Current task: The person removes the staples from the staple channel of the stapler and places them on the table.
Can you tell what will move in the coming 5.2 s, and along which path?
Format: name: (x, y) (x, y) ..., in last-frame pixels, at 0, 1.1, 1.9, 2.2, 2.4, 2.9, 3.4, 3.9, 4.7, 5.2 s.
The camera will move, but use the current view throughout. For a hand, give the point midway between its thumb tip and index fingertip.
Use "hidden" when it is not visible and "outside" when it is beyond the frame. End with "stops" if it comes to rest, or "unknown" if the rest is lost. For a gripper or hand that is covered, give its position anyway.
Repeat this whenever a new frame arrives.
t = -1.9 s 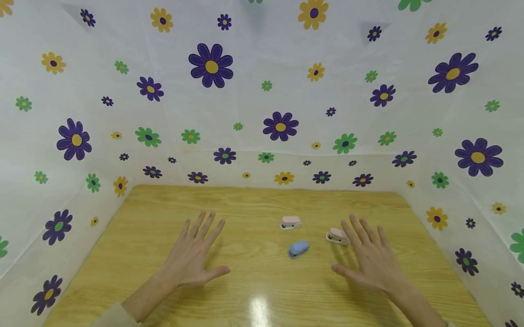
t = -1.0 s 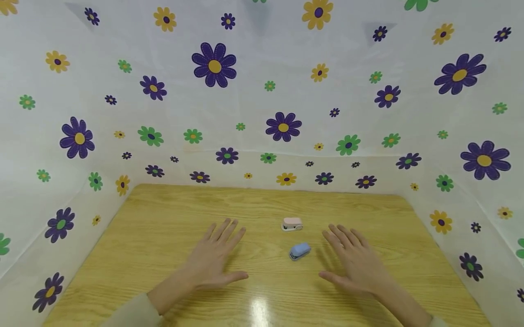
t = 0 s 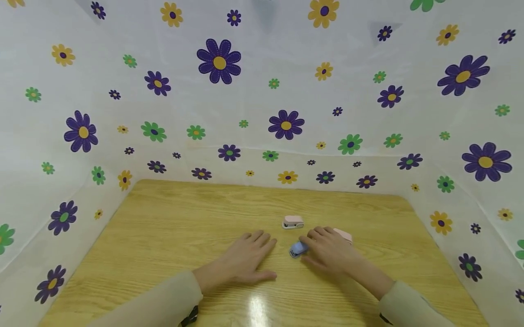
blue mini stapler: (299, 249) (270, 251) (262, 252) (260, 252) (259, 253) (259, 253) (260, 252) (262, 251) (262, 249) (259, 246)
left hand: (278, 253) (260, 253) (254, 254) (256, 253) (257, 253) (257, 253) (256, 254) (257, 255) (257, 253) (253, 250)
right hand: (302, 246) (273, 245) (266, 246) (265, 249) (263, 251) (262, 251) (266, 246) (267, 243) (267, 242) (266, 237)

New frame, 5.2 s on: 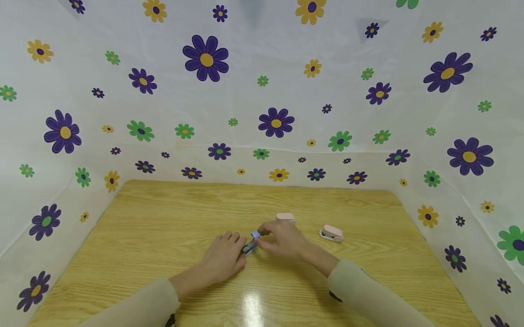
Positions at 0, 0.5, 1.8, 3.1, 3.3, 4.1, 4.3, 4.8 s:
blue mini stapler: (251, 244) (244, 240) (234, 241) (227, 245) (227, 245) (237, 238) stops
silver strip of staples: hidden hidden hidden hidden (227, 246) (233, 256) (225, 273) (212, 293)
left hand: (245, 249) (235, 247) (225, 248) stops
right hand: (258, 236) (258, 228) (243, 233) (231, 242) (231, 242) (238, 253) (231, 268) (218, 287)

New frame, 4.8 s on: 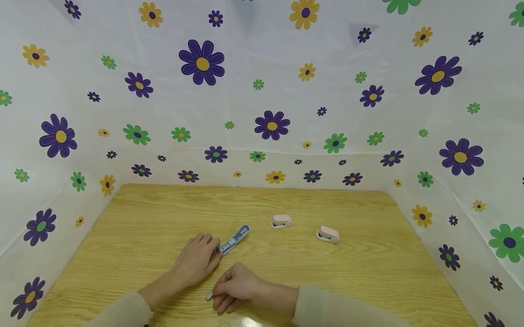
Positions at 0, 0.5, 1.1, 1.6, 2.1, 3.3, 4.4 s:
pink mini stapler: (282, 221) (282, 221) (282, 221) (282, 221) (279, 221) (281, 233) (269, 252)
left hand: (223, 250) (223, 250) (223, 250) (222, 250) (222, 251) (226, 246) (258, 255)
right hand: (215, 289) (220, 283) (252, 253) (276, 227) (280, 218) (284, 230) (271, 248)

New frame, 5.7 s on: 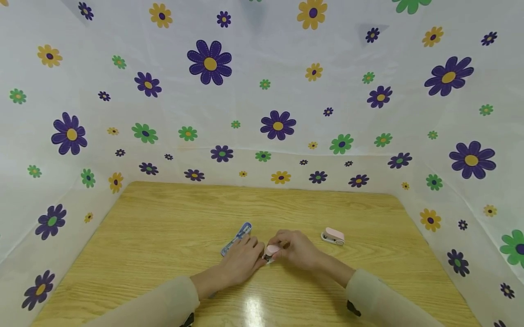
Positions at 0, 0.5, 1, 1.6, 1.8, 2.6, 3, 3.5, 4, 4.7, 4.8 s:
right hand: (271, 251) (274, 245) (278, 242) (286, 234) (284, 233) (288, 227) (288, 229) (276, 243) (271, 247) stops

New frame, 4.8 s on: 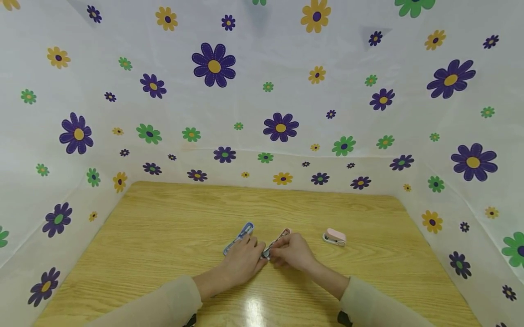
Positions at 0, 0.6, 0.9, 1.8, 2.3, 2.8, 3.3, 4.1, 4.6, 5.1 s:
pink mini stapler: (335, 237) (335, 237) (335, 237) (335, 237) (335, 237) (335, 237) (331, 236) (332, 236) (329, 243) (317, 254)
silver strip of staples: hidden (269, 251) (272, 249) (263, 289) (262, 290) (262, 290) (262, 290) (262, 290) (262, 290) hidden
left hand: (266, 253) (266, 253) (266, 253) (266, 253) (266, 253) (267, 252) (266, 252) (264, 252) (281, 256) (301, 262)
right hand: (272, 248) (273, 248) (276, 244) (267, 284) (277, 273) (306, 250) (329, 233) (334, 234) (330, 239) (319, 248)

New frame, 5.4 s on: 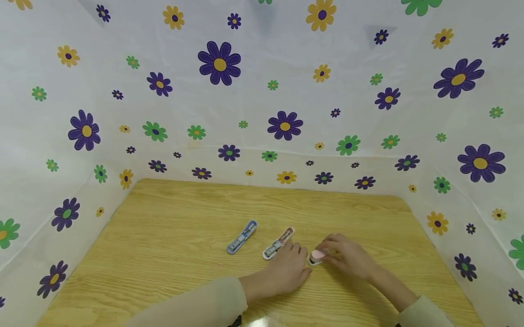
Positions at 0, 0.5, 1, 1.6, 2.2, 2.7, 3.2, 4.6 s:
right hand: (318, 252) (314, 255) (313, 256) (312, 257) (314, 254) (322, 250) (329, 244) (332, 235)

